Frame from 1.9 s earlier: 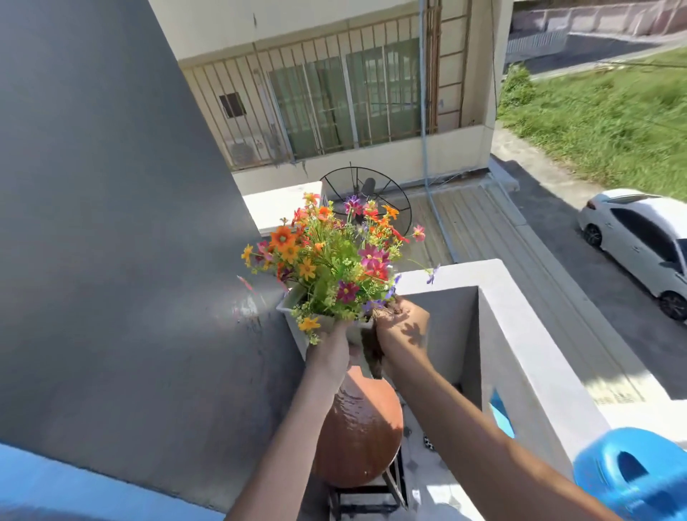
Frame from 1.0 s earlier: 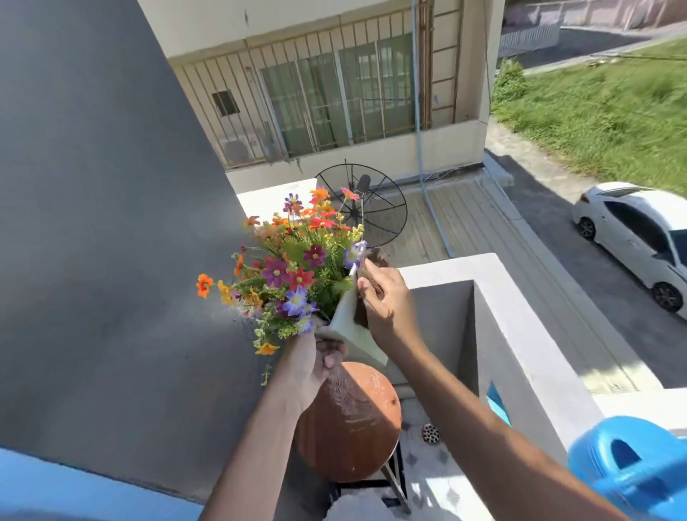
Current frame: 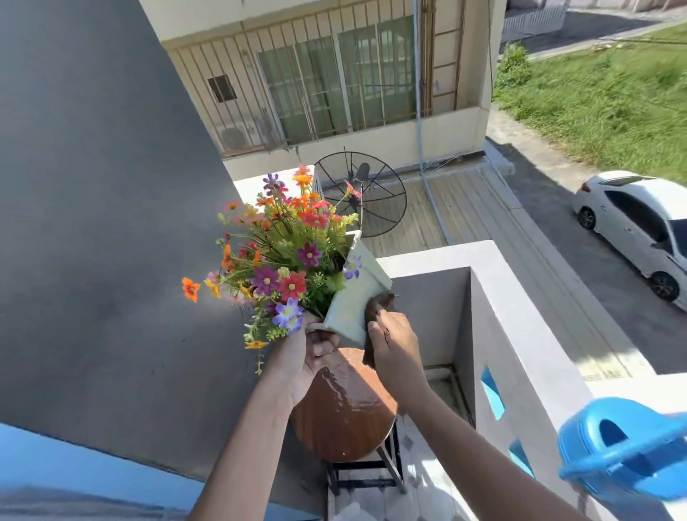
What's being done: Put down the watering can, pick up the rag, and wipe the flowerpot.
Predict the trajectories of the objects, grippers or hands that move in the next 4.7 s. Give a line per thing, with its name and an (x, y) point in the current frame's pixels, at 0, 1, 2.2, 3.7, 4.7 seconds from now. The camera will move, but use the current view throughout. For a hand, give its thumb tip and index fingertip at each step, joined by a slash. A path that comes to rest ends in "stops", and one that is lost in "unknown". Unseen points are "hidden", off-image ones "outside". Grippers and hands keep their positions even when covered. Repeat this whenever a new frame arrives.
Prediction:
pale green flowerpot with colorful flowers: (306, 274) (269, 271) (269, 264) (291, 253) (320, 251)
brown rag: (376, 317) (333, 280) (353, 278) (360, 275) (367, 296)
left hand: (321, 323)/(327, 330) (285, 316)/(287, 325) (290, 306)/(293, 313) (271, 306)/(274, 311) (290, 290)/(297, 307)
right hand: (374, 322)/(366, 321) (334, 275)/(331, 264) (354, 278)/(357, 261) (361, 245)/(347, 249) (358, 259)/(358, 266)

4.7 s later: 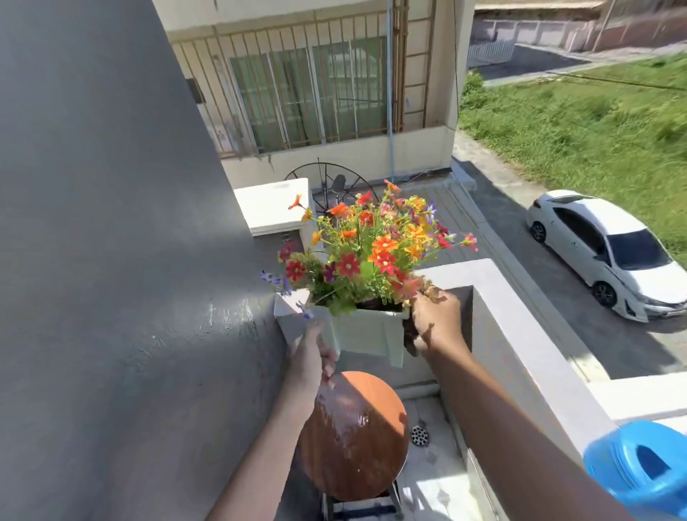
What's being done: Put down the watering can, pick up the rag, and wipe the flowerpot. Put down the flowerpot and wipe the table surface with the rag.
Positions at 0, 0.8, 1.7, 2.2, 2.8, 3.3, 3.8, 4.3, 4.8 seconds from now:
pale green flowerpot with colorful flowers: (356, 279) (319, 298) (314, 289) (323, 290) (301, 304) (293, 311) (293, 322) (294, 317) (295, 313)
brown rag: (411, 328) (381, 300) (370, 326) (387, 322) (359, 383) (320, 443) (330, 439) (339, 434) (357, 373)
left hand: (323, 322)/(331, 340) (334, 348)/(350, 359) (326, 339)/(337, 346) (334, 343)/(341, 345) (308, 350)/(317, 349) (303, 336)/(313, 335) (302, 349)/(313, 346) (302, 340)/(311, 340) (301, 337)/(311, 337)
right hand: (397, 287)/(401, 296) (371, 307)/(377, 277) (364, 324)/(362, 310) (385, 326)/(385, 309) (356, 392)/(352, 379) (332, 486)/(315, 478) unknown

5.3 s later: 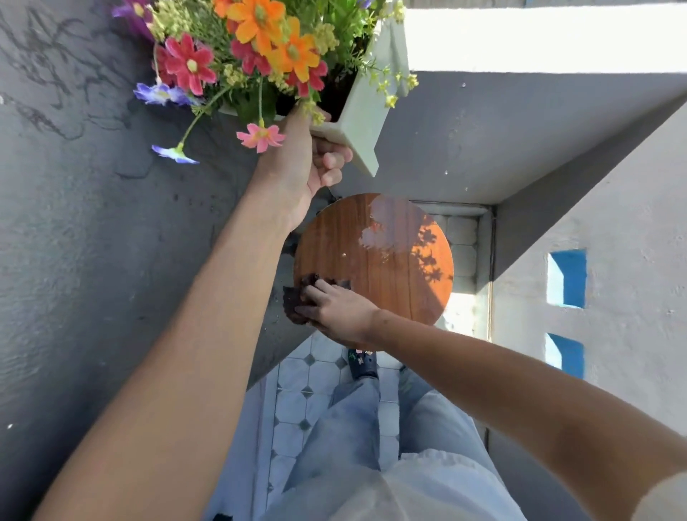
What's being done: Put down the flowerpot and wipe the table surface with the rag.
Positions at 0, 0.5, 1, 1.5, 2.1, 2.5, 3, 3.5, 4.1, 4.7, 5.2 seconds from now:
pale green flowerpot with colorful flowers: (298, 62) (301, 74) (305, 123) (315, 141) (322, 140) (318, 145) (304, 141) (307, 119) (300, 92) (297, 61) (299, 50)
brown rag: (304, 298) (310, 256) (405, 222) (381, 299) (376, 328) (430, 257) (386, 282) (395, 284) (391, 314) (377, 304) (326, 313)
left hand: (313, 125)/(339, 134) (312, 131)/(338, 147) (315, 187)/(336, 198) (315, 207)/(336, 207) (325, 208)/(347, 203) (323, 213)/(347, 213) (321, 212)/(344, 218) (320, 190)/(345, 194) (319, 172)/(342, 168) (318, 146)/(340, 143) (307, 140)/(328, 135)
right hand: (312, 320)/(301, 308) (311, 275)/(305, 258) (394, 234)/(394, 218) (377, 319)/(374, 302) (376, 355)/(371, 338) (437, 271)/(429, 261) (383, 306)/(403, 255) (396, 297)/(387, 277) (400, 336)/(386, 316) (384, 318)/(375, 298) (332, 333)/(323, 314)

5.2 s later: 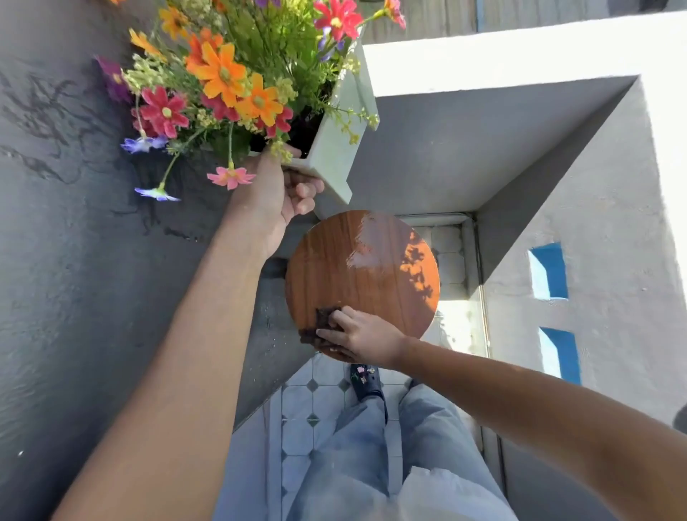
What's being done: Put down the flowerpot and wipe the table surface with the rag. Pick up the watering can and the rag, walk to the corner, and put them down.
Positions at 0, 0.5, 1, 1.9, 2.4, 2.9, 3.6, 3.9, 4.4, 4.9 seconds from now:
pale green flowerpot with colorful flowers: (268, 86) (275, 85) (279, 86) (308, 147) (312, 218) (346, 262) (337, 254) stops
brown rag: (322, 329) (302, 298) (285, 275) (410, 244) (419, 303) (427, 345) (607, 390) outside outside outside
left hand: (285, 164)/(304, 157) (284, 159)/(303, 162) (283, 157)/(304, 168) (311, 236)/(328, 235) (329, 300)/(344, 304) (381, 341)/(399, 348) (552, 388)/(530, 373) outside outside outside
right hand: (330, 348)/(319, 331) (312, 313)/(299, 296) (290, 295)/(278, 278) (421, 256)/(420, 241) (421, 314)/(415, 294) (434, 340)/(438, 321) (623, 383)/(632, 352) outside unknown

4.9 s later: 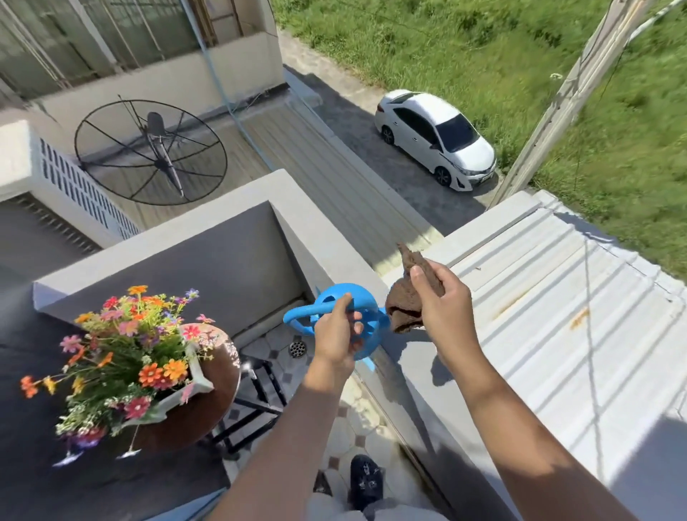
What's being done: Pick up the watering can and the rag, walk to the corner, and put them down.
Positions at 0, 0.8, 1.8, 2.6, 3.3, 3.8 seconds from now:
brown rag: (410, 292) (316, 356) (310, 349) (299, 348) (303, 354) (302, 359)
blue watering can: (350, 319) (298, 372) (306, 367) (302, 373) stops
left hand: (351, 298)/(357, 309) (298, 364)/(298, 373) (300, 354)/(298, 363) (295, 348)/(294, 347) (288, 359)/(296, 354) (290, 362)/(289, 353)
right hand: (415, 267)/(409, 264) (316, 340)/(320, 343) (309, 337)/(314, 336) (307, 343)/(303, 342) (319, 351)/(312, 353) (306, 361)/(310, 362)

